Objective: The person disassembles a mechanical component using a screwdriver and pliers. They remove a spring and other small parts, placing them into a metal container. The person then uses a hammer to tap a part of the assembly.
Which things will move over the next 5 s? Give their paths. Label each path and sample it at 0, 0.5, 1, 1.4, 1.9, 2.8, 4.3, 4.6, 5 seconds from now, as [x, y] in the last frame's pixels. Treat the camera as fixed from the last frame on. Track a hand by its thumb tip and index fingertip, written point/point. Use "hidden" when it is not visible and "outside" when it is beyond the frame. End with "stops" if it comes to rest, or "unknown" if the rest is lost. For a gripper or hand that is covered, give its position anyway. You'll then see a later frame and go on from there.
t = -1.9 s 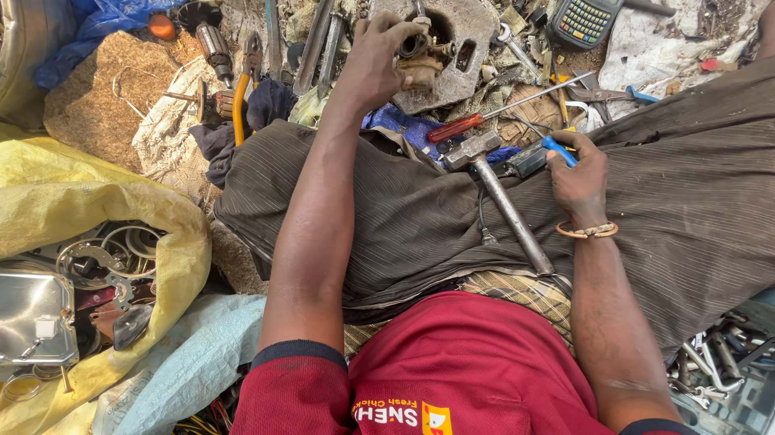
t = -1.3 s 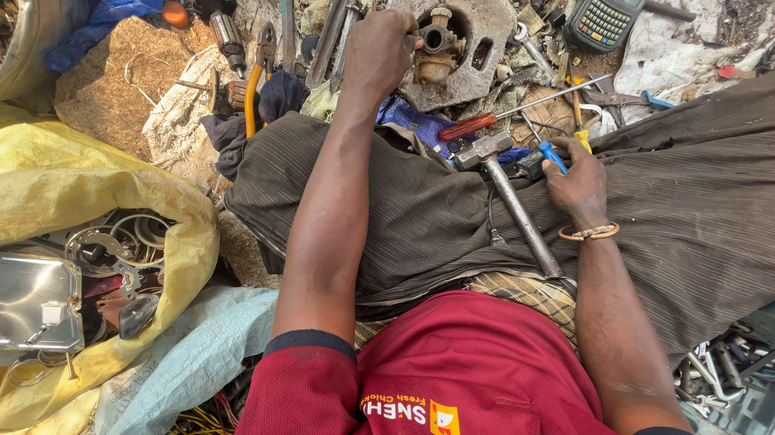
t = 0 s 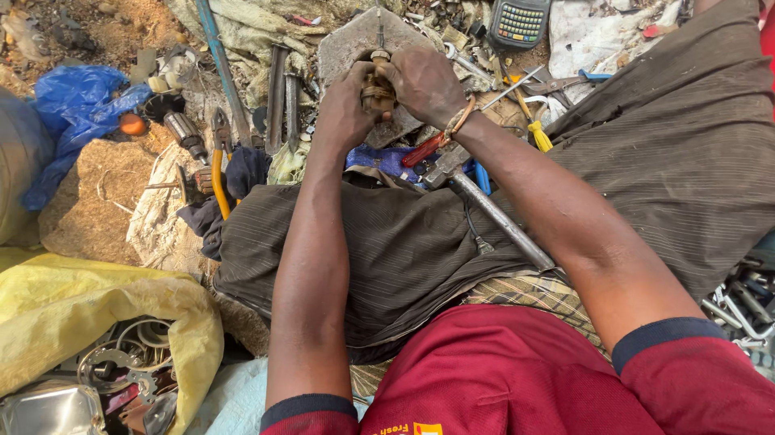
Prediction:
brass-colored carburetor body: [379, 87] [372, 95] [374, 95] [375, 91] [379, 95] [377, 97] [373, 95] [373, 111] [373, 111]
left hand: [395, 119]/[377, 70] [382, 121]/[368, 72] [378, 121]/[369, 74] [385, 121]/[381, 70] [373, 122]/[379, 68] [373, 125]/[379, 76] [410, 117]/[418, 107] [427, 145]/[436, 138] [107, 349]/[113, 352]
right hand: [387, 70]/[410, 83] [381, 81]/[386, 75] [382, 82]/[395, 84] [416, 71]/[407, 74] [388, 93]/[402, 87] [404, 90]/[427, 101] [481, 147]/[469, 147] [468, 173]/[465, 156] [432, 222]/[429, 212]

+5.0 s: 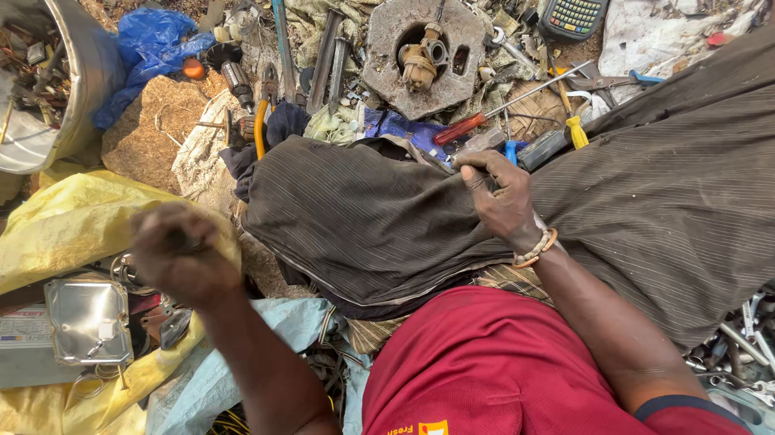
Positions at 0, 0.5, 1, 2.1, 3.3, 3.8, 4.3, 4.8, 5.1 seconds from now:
brass-colored carburetor body: [423, 58] [423, 58] [420, 52] [420, 38] [425, 57] stops
long red-handled screwdriver: [486, 116] [486, 116] [486, 116] [486, 116] [486, 116] [488, 117] [752, 31] [509, 166] [510, 169]
left hand: [150, 220]/[155, 225] [293, 99]/[276, 92] [420, 93]/[418, 26] [439, 53]/[412, 19] [237, 61]/[227, 58] [382, 227]/[350, 220] [401, 307]/[385, 283] [450, 83]/[434, 32] [451, 80]/[418, 24]
right hand: [461, 167]/[459, 157] [484, 141]/[483, 135] [542, 132]/[550, 134] outside [644, 126]/[642, 116] [442, 160]/[444, 135] [693, 82]/[726, 44] [517, 180]/[516, 163] [521, 182]/[517, 167]

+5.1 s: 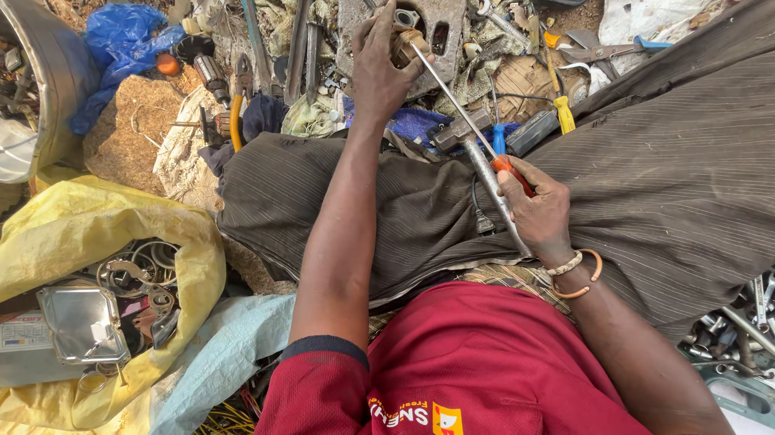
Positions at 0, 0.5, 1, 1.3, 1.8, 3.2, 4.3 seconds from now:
long red-handled screwdriver: [496, 158] [502, 153] [504, 144] [521, 133] [523, 130] [512, 140] [524, 133]
left hand: [432, 63]/[391, 4] [435, 62]/[396, 15] [434, 63]/outside [429, 63]/outside [428, 66]/outside [430, 65]/outside [464, 52]/[458, 75]
right hand: [503, 175]/[501, 158] [506, 171]/[509, 151] [522, 145]/[506, 150] [541, 129]/[523, 135] [532, 132]/[512, 142] [510, 158]/[519, 136] [494, 104]/[485, 117]

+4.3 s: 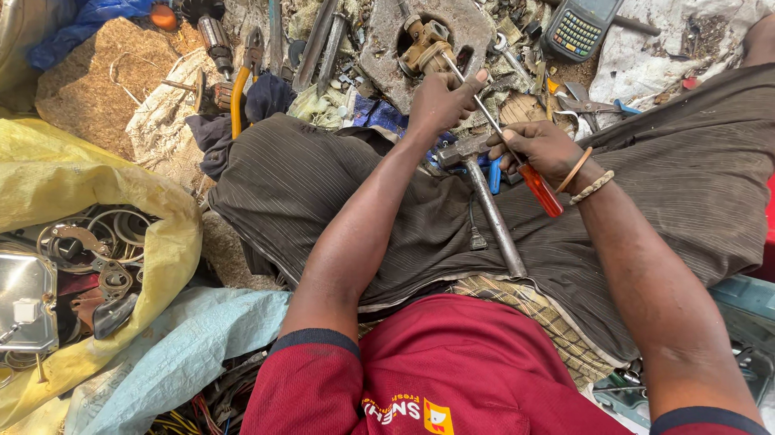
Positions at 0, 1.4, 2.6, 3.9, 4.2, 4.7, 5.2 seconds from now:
brass-colored carburetor body: [427, 47] [427, 47] [438, 58] [438, 59] [439, 56] [440, 52] [433, 52]
long red-handled screwdriver: [521, 164] [521, 171] [535, 206] [537, 180] [546, 189] [559, 181] [540, 154]
left hand: [483, 81]/[470, 100] [477, 84]/[466, 102] [438, 59]/[440, 58] [341, 92]/[328, 72] [438, 98]/[437, 55] [441, 102]/[422, 32] [445, 90]/[423, 26]
right hand: [502, 133]/[489, 144] [486, 147]/[498, 136] [531, 165]/[521, 165] [550, 158]/[540, 142] [555, 157]/[544, 143] [562, 151]/[539, 140] [527, 178]/[527, 142]

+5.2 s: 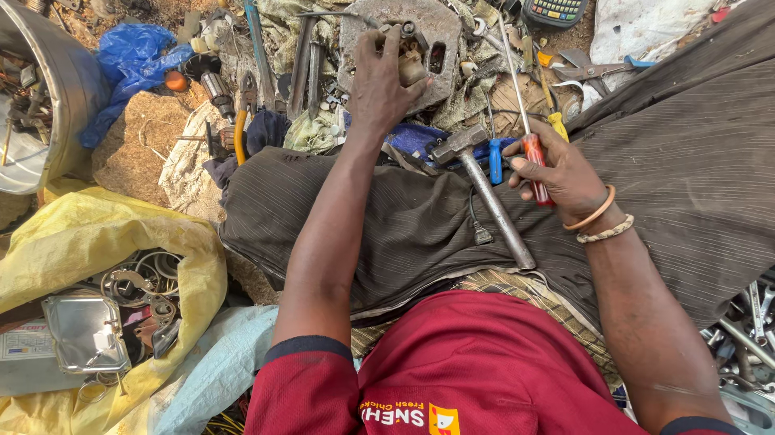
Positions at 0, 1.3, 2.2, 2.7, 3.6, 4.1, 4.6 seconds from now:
brass-colored carburetor body: [407, 51] [420, 47] [420, 49] [418, 50] [420, 47] stops
long red-handled screwdriver: [529, 134] [517, 166] [530, 161] [533, 152] [528, 159] [522, 172] [526, 169]
round metal carburetor bowl: [411, 70] [425, 68] [424, 67] [422, 67] [423, 66] [428, 69] [429, 70]
left hand: [430, 84]/[393, 28] [456, 81]/[405, 23] [453, 76]/[407, 26] [443, 74]/[404, 24] [445, 77]/[404, 24] [446, 79]/[411, 25] [447, 77]/[412, 25]
right hand: [515, 163]/[516, 124] [517, 182]/[522, 162] [529, 179]/[538, 155] [534, 163]/[531, 153] [519, 186]/[531, 152] [507, 160]/[513, 159] [500, 148]/[512, 146]

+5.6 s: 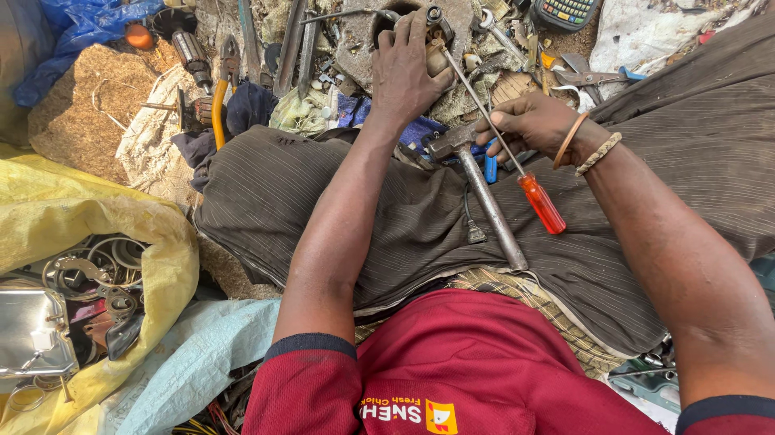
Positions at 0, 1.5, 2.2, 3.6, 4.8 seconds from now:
brass-colored carburetor body: [434, 36] [415, 36] stops
long red-handled screwdriver: [523, 174] [470, 162] [495, 157] [514, 203] [497, 203]
round metal carburetor bowl: [436, 60] [475, 76] [461, 130] [522, 138] [504, 127]
left hand: [451, 70]/[422, 7] [478, 95]/[485, 91] [469, 156]/[479, 150] [491, 162]/[471, 141] [132, 272]/[122, 280]
right hand: [490, 116]/[481, 129] [451, 100]/[480, 83] [443, 153]/[482, 129] [492, 163]/[546, 139] [487, 156]/[535, 123]

